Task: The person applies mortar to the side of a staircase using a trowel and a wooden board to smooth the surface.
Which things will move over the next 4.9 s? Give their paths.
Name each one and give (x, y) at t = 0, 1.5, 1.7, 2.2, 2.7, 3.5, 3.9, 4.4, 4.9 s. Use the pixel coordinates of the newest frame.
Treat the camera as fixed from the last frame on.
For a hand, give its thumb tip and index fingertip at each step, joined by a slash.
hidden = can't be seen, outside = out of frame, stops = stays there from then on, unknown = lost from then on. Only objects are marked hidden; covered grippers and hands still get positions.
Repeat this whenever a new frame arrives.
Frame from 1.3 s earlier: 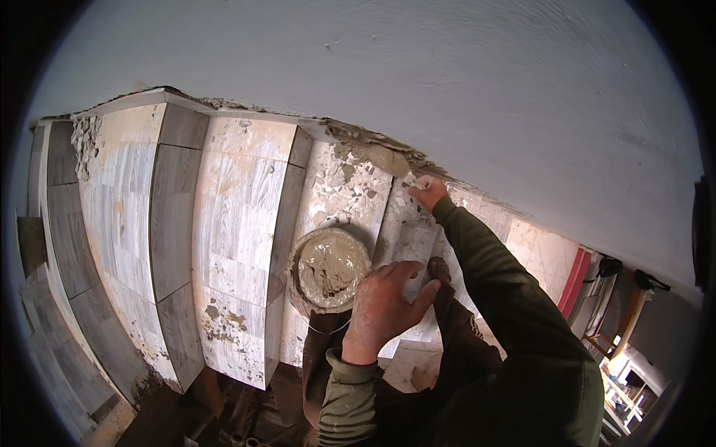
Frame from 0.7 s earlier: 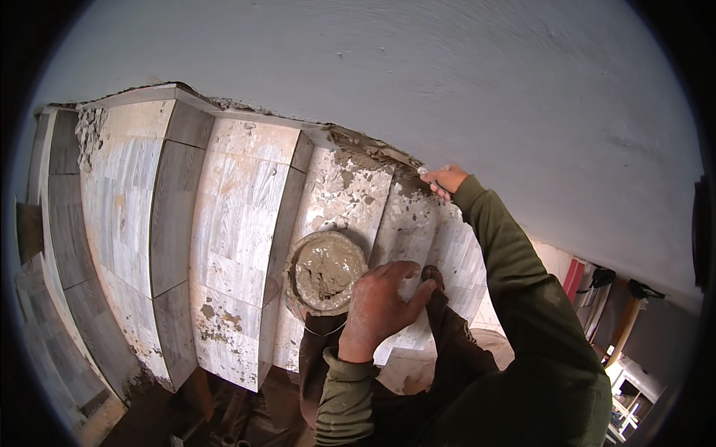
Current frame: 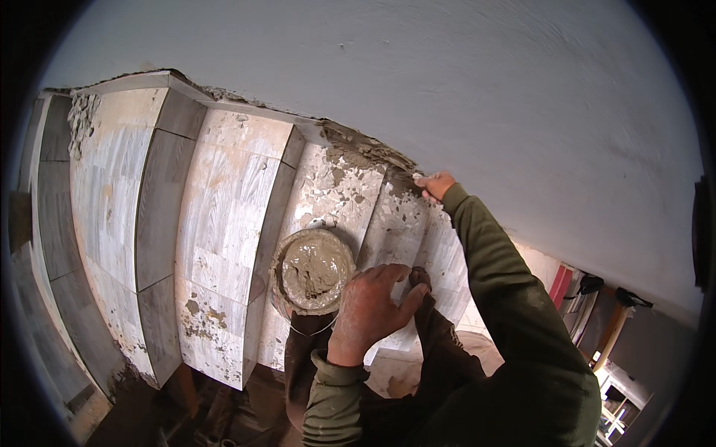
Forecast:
small pointed trowel with pale handle: (405, 169) (426, 182) (418, 180) (423, 162) (384, 177) (373, 157) (363, 170) (394, 175) (376, 182)
left hand: (419, 288)/(407, 274) (413, 286)/(394, 266) (418, 286)/(400, 271) (410, 282)/(390, 264) (405, 283)/(387, 268) (398, 279)/(381, 264) (401, 281)/(385, 271) stops
right hand: (417, 180)/(426, 193) (435, 191)/(443, 197) (427, 190)/(440, 190) (436, 180)/(448, 185) (390, 187)/(406, 195) (383, 173)/(390, 189) (372, 182)/(377, 189) (401, 189)/(405, 197) (373, 201)/(386, 204)

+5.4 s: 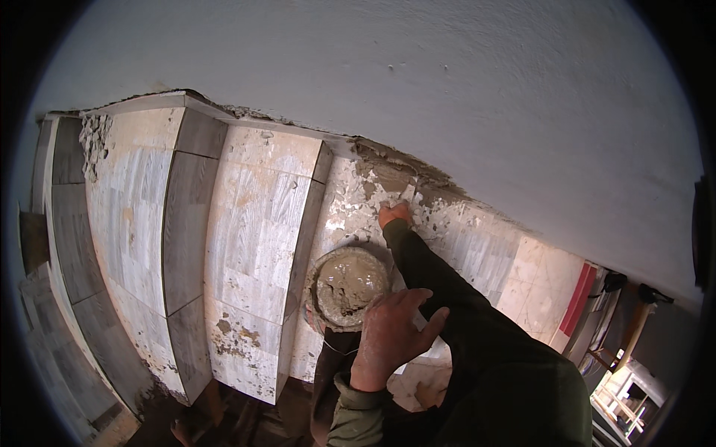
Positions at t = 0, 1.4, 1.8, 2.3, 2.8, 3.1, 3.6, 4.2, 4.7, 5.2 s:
small pointed trowel with pale handle: (392, 186) (384, 177) (373, 169) (378, 159) (392, 197) (408, 184) (402, 167) (400, 185) (394, 184) (399, 153)
left hand: (446, 310)/(432, 293) (438, 306)/(422, 287) (433, 307)/(417, 287) (438, 302)/(423, 283) (422, 303)/(409, 291) (426, 302)/(413, 288) (414, 296)/(400, 283) (374, 287)/(368, 279) (387, 294)/(375, 285) (390, 294)/(379, 286)
right hand: (388, 201)/(402, 205) (378, 196)/(389, 197) (378, 175)/(378, 189) (383, 161)/(382, 168) (395, 225)/(392, 228) (405, 202)/(404, 206) (402, 178)/(397, 182) (414, 222)/(407, 225) (410, 203)/(409, 209) (420, 175)/(418, 186)

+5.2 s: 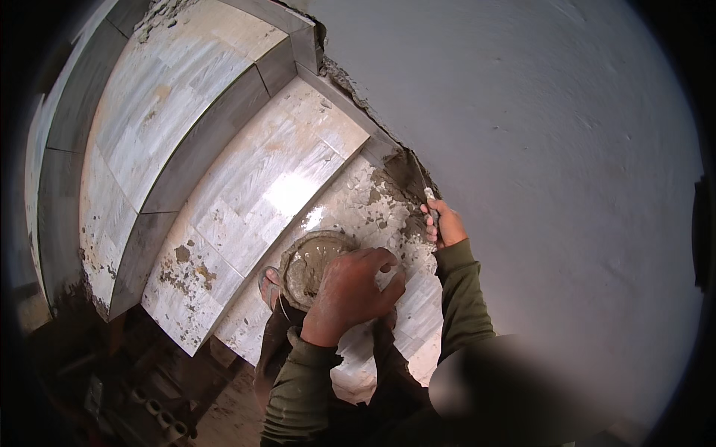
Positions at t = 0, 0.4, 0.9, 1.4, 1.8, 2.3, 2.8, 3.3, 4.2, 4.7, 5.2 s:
small pointed trowel with pale handle: (424, 179) (451, 225) (437, 218) (452, 208) (421, 214) (449, 208) (442, 230) (374, 275) (454, 319) (432, 261) (370, 275)
left hand: (397, 277)/(390, 268) (399, 277)/(390, 266) (403, 285)/(391, 275) (384, 285)/(374, 277) (383, 289)/(372, 282) (389, 288)/(383, 275) (394, 288)/(391, 276) (405, 313)/(396, 301) (385, 358)/(369, 340) (407, 422)/(410, 419) (431, 416)/(433, 410)
right hand: (432, 202)/(425, 211) (463, 251)/(454, 255) (444, 231)/(447, 242) (464, 229)/(462, 238) (427, 225)/(427, 237) (458, 224)/(456, 234) (450, 259)/(449, 272) (400, 305)/(401, 295) (456, 318)/(459, 315) (433, 263)/(437, 264) (381, 288)/(384, 286)

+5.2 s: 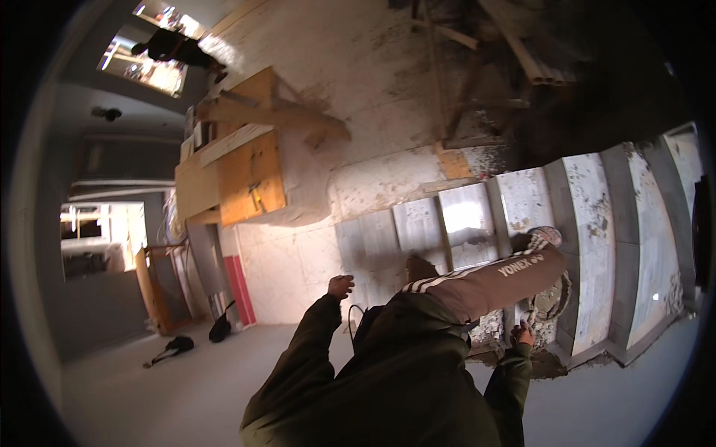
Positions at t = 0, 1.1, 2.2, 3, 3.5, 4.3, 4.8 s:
left hand: (352, 278)/(353, 280) (358, 243)/(359, 246) (347, 252)/(346, 252) (307, 259)/(308, 261) (310, 245)/(313, 247) (299, 202)/(301, 204) (317, 135)/(317, 137)
right hand: (522, 321)/(522, 324) (511, 336)/(507, 335) (487, 302)/(486, 305) (421, 172)/(421, 174) (408, 191)/(410, 196) (398, 181)/(399, 179) (408, 172)/(408, 176)

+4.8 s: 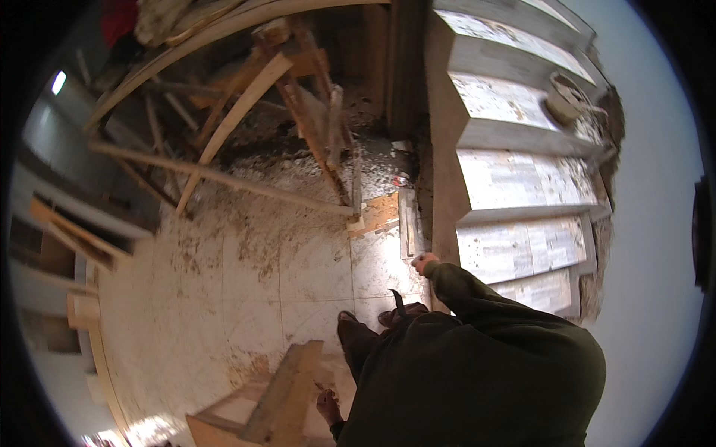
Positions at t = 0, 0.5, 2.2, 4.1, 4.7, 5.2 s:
long rectangular wooden plastering float: (409, 223) (409, 223) (400, 222) (553, 362) (592, 328) (633, 278)
left hand: (329, 390)/(331, 389) (257, 225)/(252, 221) (276, 311)/(277, 315) (391, 263)/(386, 265) (493, 244)/(490, 240) (516, 236)/(502, 229)
right hand: (413, 261)/(416, 263) (443, 321)/(443, 325) (393, 248)/(403, 249) (511, 386)/(514, 396) (561, 355)/(570, 359) (616, 312)/(623, 307)

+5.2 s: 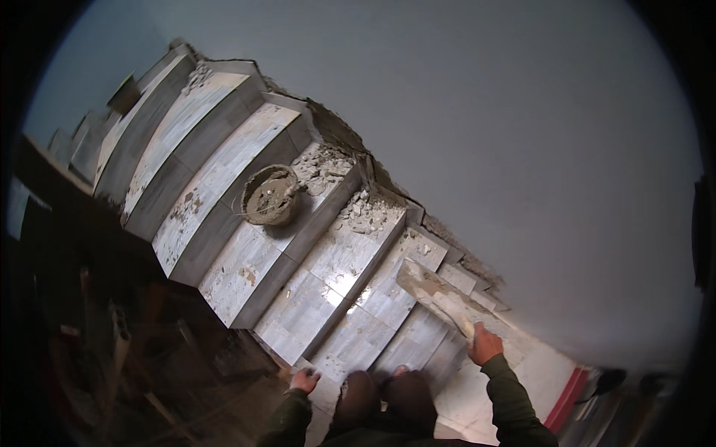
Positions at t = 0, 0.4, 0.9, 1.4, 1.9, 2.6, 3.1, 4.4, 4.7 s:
long rectangular wooden plastering float: (461, 312) (454, 236) (420, 134) (408, 115) (396, 111) (390, 103) (396, 110) (383, 89) (376, 82)
left hand: (322, 373)/(315, 369) (307, 421)/(311, 421) (324, 383)/(328, 384) (378, 415)/(382, 416) (431, 393)/(433, 392) (409, 391)/(413, 390) (411, 397)/(414, 396) (402, 396)/(407, 393) (396, 397)/(400, 394)
right hand: (471, 343)/(480, 329) (464, 256)/(460, 234) (427, 146)/(435, 145) (411, 122)/(416, 121) (396, 117)/(400, 117) (391, 114)/(391, 111) (397, 116)/(398, 115) (382, 94)/(383, 90) (379, 88)/(380, 84)

